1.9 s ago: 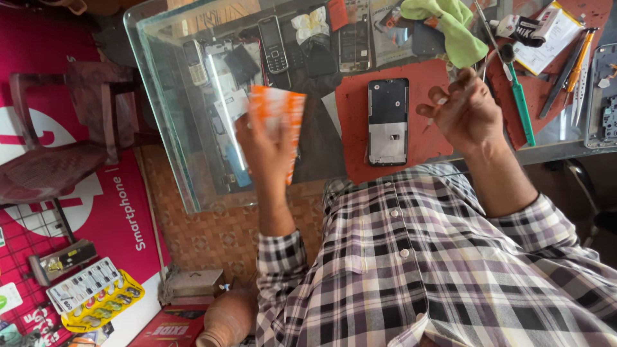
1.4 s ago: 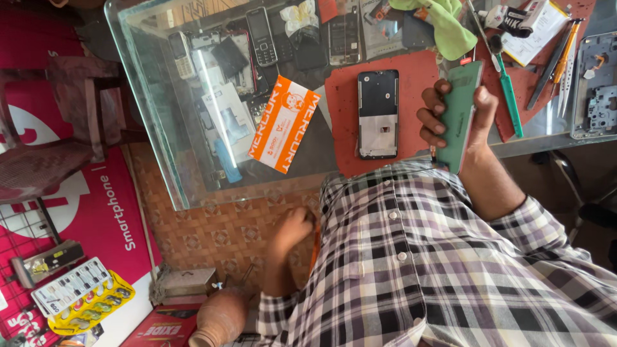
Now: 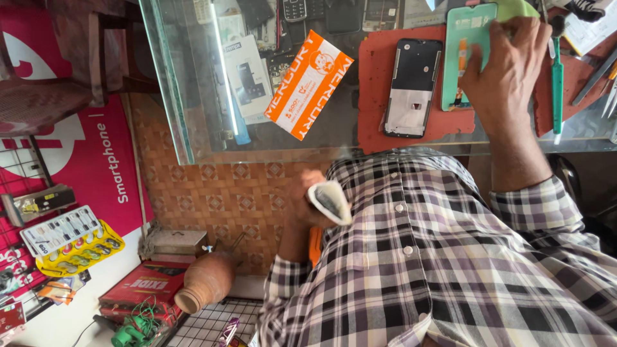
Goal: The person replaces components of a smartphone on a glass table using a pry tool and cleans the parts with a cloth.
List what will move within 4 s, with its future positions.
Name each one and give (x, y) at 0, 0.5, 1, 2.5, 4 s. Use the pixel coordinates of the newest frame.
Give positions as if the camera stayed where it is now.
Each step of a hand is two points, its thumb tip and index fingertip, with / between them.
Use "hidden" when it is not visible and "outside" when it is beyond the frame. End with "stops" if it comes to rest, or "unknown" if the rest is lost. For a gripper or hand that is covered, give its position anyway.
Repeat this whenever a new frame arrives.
replacement screen with green backing: (466, 56) (466, 56) (466, 56) (466, 56) (479, 50)
white pouch containing phone parts: (330, 202) (403, 136) (398, 153) (373, 159) (343, 52)
left hand: (347, 204)/(316, 174) (406, 144)/(394, 109) (389, 147)/(434, 136) (362, 164)/(396, 147) (357, 158)/(350, 145)
right hand: (481, 60)/(494, 29) (416, 149)/(416, 135) (475, 95)/(462, 77) (414, 121)/(393, 103) (447, 93)/(503, 53)

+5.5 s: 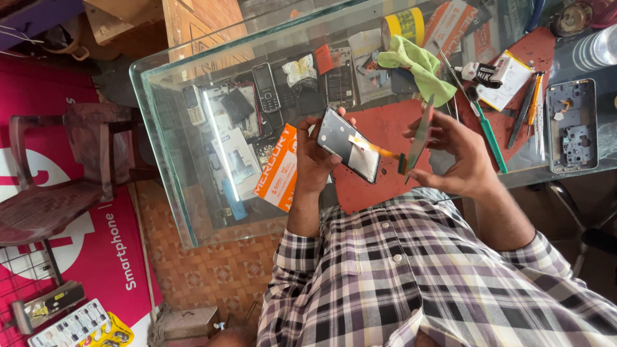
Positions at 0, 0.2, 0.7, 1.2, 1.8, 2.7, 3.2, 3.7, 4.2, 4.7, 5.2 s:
replacement screen with green backing: (420, 138) (418, 140) (414, 146) (423, 144) (417, 149) (418, 167) (426, 178) (464, 168) (458, 162) (445, 149) (438, 141)
black and silver phone frame: (348, 146) (343, 146) (346, 147) (347, 148) (351, 149) (352, 167) (354, 166) (356, 166) (356, 166) (365, 169) (364, 164)
left hand: (339, 161)/(323, 118) (331, 164)/(317, 127) (339, 175)/(322, 135) (344, 182)/(323, 143) (348, 184)/(328, 145) (341, 173)/(338, 134) (348, 178)/(339, 138) (346, 178)/(344, 139) (353, 199)/(338, 153) (359, 193)/(354, 144) (353, 159)/(357, 116)
right hand: (414, 175)/(425, 111) (413, 179)/(422, 114) (412, 179)/(420, 113) (421, 161)/(424, 117) (416, 168)/(419, 124) (425, 187)/(410, 167) (406, 221)/(391, 193) (413, 209)/(410, 198) (408, 199)/(408, 189) (409, 190)/(404, 170) (433, 180)/(413, 157)

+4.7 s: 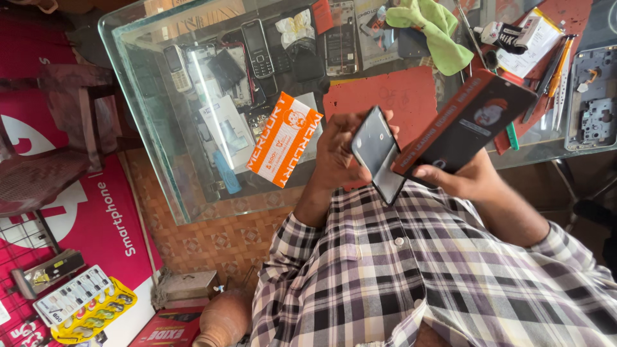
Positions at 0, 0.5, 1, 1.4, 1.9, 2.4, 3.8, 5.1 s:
replacement screen with green backing: (465, 128) (458, 118) (437, 115) (455, 105) (435, 109) (417, 109) (375, 106) (366, 102)
black and silver phone frame: (379, 154) (381, 140) (396, 123) (401, 124) (405, 123) (398, 117) (375, 117) (364, 106)
left hand: (365, 174)/(361, 120) (360, 137)/(366, 87) (384, 124)/(378, 75) (393, 127)/(383, 76) (403, 142)/(390, 80) (399, 138)/(387, 79) (345, 96)/(347, 57) (324, 84)/(338, 58)
right hand: (419, 171)/(414, 149) (447, 163)/(426, 135) (441, 122)/(436, 78) (448, 120)/(440, 80) (423, 124)/(436, 54) (402, 125)/(420, 63) (386, 173)/(383, 103) (390, 150)/(389, 127)

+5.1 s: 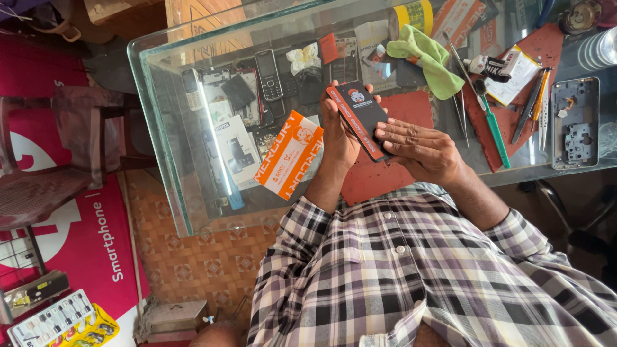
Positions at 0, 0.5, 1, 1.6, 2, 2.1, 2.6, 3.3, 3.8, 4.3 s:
replacement screen with green backing: (362, 120) (362, 119) (368, 117) (369, 111) (374, 114) (378, 114) (376, 117) (379, 119) (376, 116) (379, 114)
black and silver phone frame: (361, 123) (361, 123) (366, 121) (367, 109) (373, 112) (377, 114) (375, 116) (378, 118) (375, 115) (378, 113)
left hand: (324, 103)/(338, 82) (320, 101)/(336, 84) (332, 100)/(340, 87) (357, 108)/(368, 85) (364, 102)/(377, 92) (368, 101)/(381, 94) (367, 102)/(386, 101) (369, 103)/(386, 102) (364, 101)/(381, 100) (368, 99)/(382, 97)
right hand: (385, 162)/(383, 141) (390, 149)/(403, 137) (398, 144)/(402, 134) (398, 133)/(405, 122) (396, 144)/(405, 137) (399, 148)/(407, 142) (506, 179)/(523, 165) (518, 131)/(535, 112) (520, 129)/(534, 112) (499, 140)/(512, 124)

